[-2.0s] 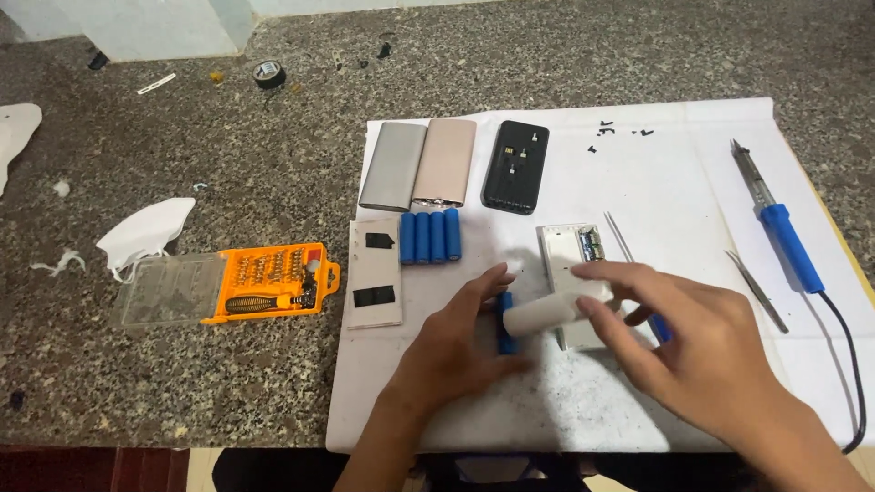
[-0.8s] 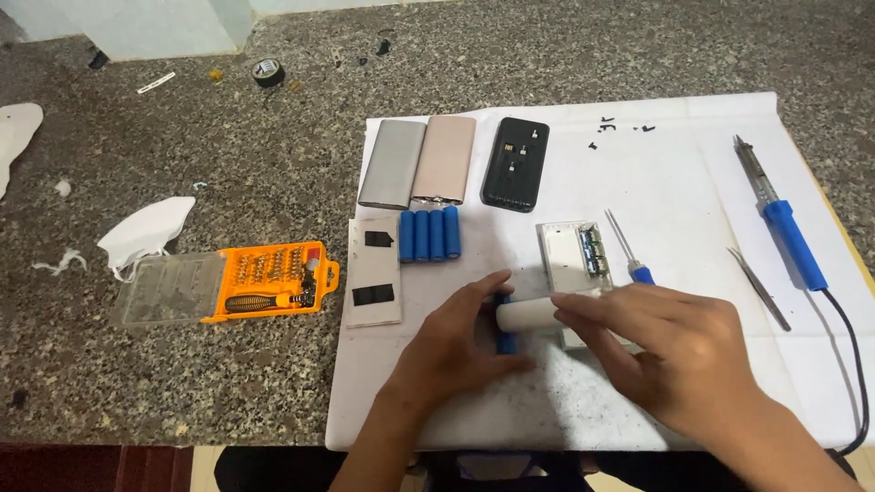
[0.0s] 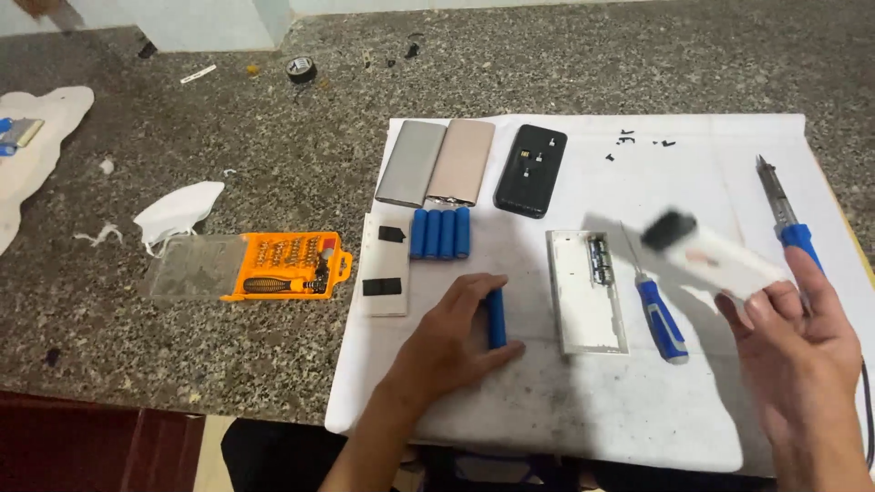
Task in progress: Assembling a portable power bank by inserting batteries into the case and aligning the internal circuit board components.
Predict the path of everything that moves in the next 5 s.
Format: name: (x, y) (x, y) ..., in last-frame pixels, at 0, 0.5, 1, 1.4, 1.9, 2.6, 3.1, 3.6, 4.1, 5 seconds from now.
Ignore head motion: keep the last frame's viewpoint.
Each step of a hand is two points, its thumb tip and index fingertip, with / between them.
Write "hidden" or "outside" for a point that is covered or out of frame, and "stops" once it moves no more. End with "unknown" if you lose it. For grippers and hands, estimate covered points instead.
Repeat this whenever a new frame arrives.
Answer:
white cleaning brush with black bristles: (714, 260) (707, 254) (707, 256) (709, 256) (715, 260) (724, 292) (717, 293) (715, 293) (729, 308) (661, 439)
blue cylindrical battery: (496, 318) (448, 301) (420, 293) (418, 284) stops
left hand: (520, 348)/(502, 280) (480, 337)/(463, 263) (453, 324)/(429, 251) (446, 311)/(414, 249) (440, 309)/(416, 264) (436, 300)/(408, 261) (436, 302)/(413, 257) (442, 305)/(433, 264) (478, 323)/(457, 269) (681, 486)/(660, 410)
right hand: (751, 308)/(787, 251) (729, 327)/(766, 289) (728, 331)/(756, 298) (726, 327)/(754, 297) (765, 326)/(760, 310) (784, 334)/(799, 338) (783, 332)/(801, 326) (783, 332)/(791, 327) (795, 348)/(825, 342) (742, 486)/(777, 389)

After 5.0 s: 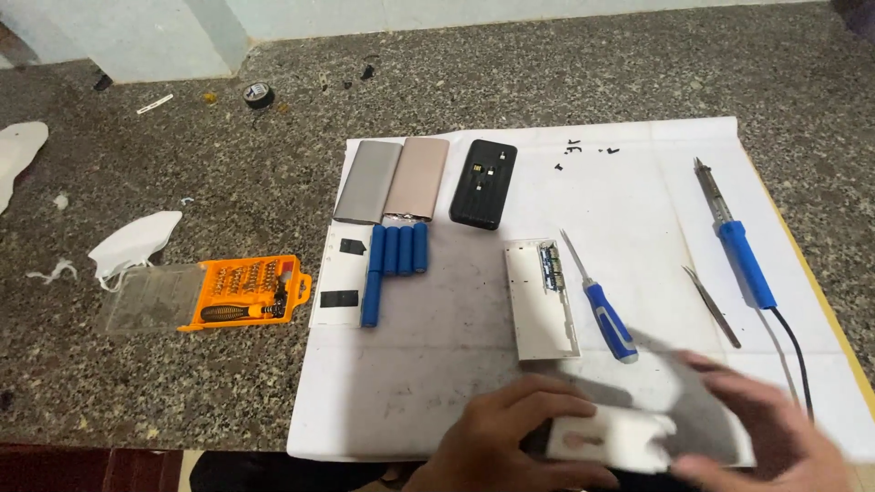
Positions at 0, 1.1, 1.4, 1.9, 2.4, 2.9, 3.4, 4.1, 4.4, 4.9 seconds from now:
white cleaning brush with black bristles: (602, 439) (673, 313) (670, 319) (666, 326) stops
white open power bank case: (540, 301) (532, 299) (523, 308) (519, 302) (502, 307) stops
metal tweezers: (712, 306) (712, 306) (712, 306) (712, 306) (712, 306) (697, 297) (698, 288) (523, 300) (517, 303) (514, 303)
small circuit board with USB ports: (551, 268) (551, 268) (539, 276) (532, 271) (509, 273) stops
left hand: (607, 484)/(587, 412) (553, 368)/(549, 339) (546, 375)/(538, 336) (540, 369)/(537, 335) (537, 373)/(531, 345) (537, 377)/(530, 346) (535, 378)/(530, 347) (534, 379)/(528, 351) stops
right hand: (684, 476)/(707, 380) (642, 337)/(693, 293) (651, 332)/(702, 291) (649, 318)/(654, 306) (578, 318)/(589, 288) (718, 314)/(730, 312) (715, 308)/(722, 306) (563, 317)/(547, 299) (578, 328)/(543, 294) (567, 346)/(535, 299)

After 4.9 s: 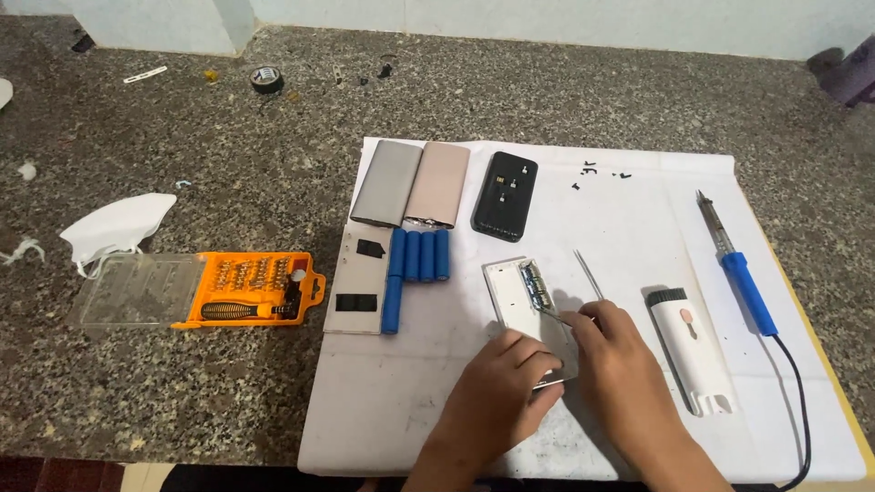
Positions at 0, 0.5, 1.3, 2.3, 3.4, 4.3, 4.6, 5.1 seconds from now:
left hand: (558, 391)/(558, 367) (552, 394)/(554, 369) (555, 393)/(553, 373) (548, 390)/(542, 383) (554, 386)/(546, 380) stops
right hand: (590, 363)/(563, 315) (581, 365)/(558, 313) (584, 370)/(567, 325) (568, 360)/(561, 320) (583, 358)/(559, 318) (587, 345)/(559, 312) (583, 327)/(564, 319) (584, 331)/(566, 323)

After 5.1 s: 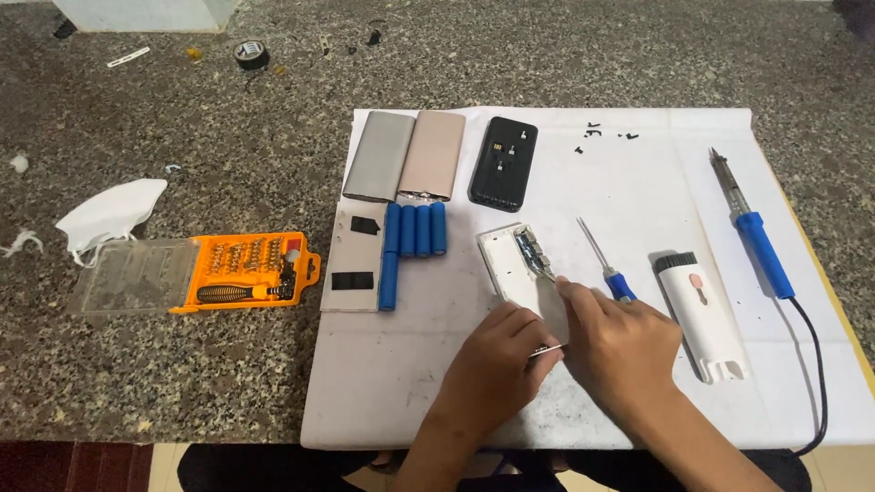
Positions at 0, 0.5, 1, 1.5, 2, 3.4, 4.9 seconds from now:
white open power bank case: (525, 287) (525, 287) (523, 285) (522, 286) (519, 287) (521, 286) (541, 281)
metal tweezers: (554, 280) (564, 272) (554, 252) (554, 253) (551, 255) (555, 257) (621, 318)
small circuit board with USB ports: (532, 251) (531, 252) (527, 254) (526, 254) (527, 253) (529, 256) (609, 315)
right hand: (585, 298)/(566, 291) (574, 284)/(573, 271) (542, 253)/(532, 256) (540, 253)/(531, 257) (537, 258)/(530, 257) (544, 258)/(535, 269) (621, 325)/(615, 329)

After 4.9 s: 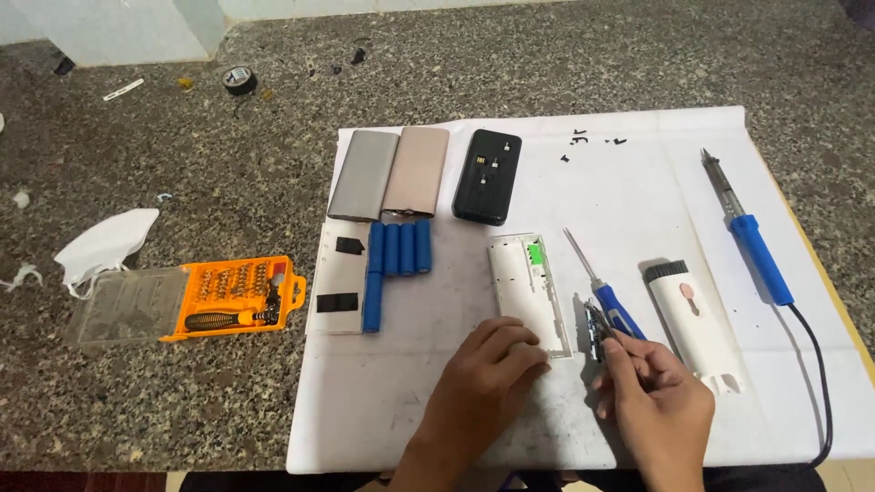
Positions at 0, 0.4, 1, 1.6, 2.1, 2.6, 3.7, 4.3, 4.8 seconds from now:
white cleaning brush with black bristles: (692, 325) (692, 325) (692, 325) (692, 325) (692, 325) (692, 325) (718, 304) (542, 287) (516, 318)
white open power bank case: (528, 297) (538, 285) (544, 275) (534, 259) stops
metal tweezers: (610, 333) (617, 332) (627, 332) (532, 333) (525, 342) (749, 292) hidden (734, 303) (734, 303)
small circuit board with USB ports: (596, 331) (603, 331) (609, 330) (523, 334) (476, 331) stops
left hand: (544, 369)/(544, 352) (534, 363)/(549, 340) (531, 355)/(557, 325) (462, 368)/(461, 349) (462, 371)/(455, 348) (474, 372)/(463, 356) (466, 347)/(467, 328) stops
right hand: (609, 341)/(604, 345) (619, 342)/(611, 341) (623, 343)/(616, 341) (536, 354)/(531, 341) (530, 355)/(534, 344) (737, 309)/(755, 297) (691, 326)/(768, 302) (543, 294)/(580, 272) (490, 323)/(519, 298)

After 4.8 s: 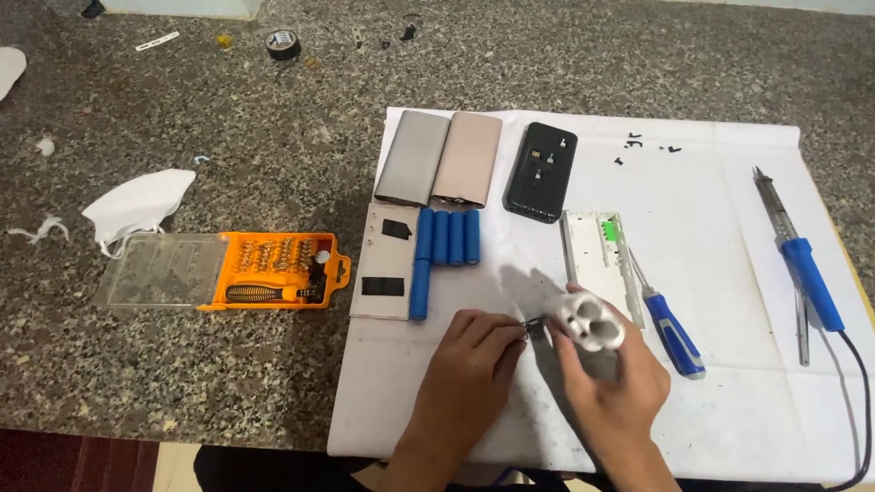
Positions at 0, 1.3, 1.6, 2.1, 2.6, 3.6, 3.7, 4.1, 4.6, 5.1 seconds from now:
white cleaning brush with black bristles: (582, 320) (632, 316) (634, 312) (612, 318) (612, 311) (614, 314) (604, 313) stops
small circuit board with USB ports: (533, 327) (530, 327) (535, 328) (519, 333) stops
left hand: (522, 343)/(523, 328) (515, 350)/(528, 337) (526, 352)/(526, 329) (519, 352)/(510, 307) stops
right hand: (552, 323)/(588, 300) (598, 321)/(635, 309) (597, 317)/(634, 302) (577, 329)/(615, 312) (576, 321)/(608, 301) (576, 323)/(611, 312) (566, 326)/(599, 310) (572, 323)/(612, 291) (565, 326)/(593, 314) (574, 327)/(609, 308)

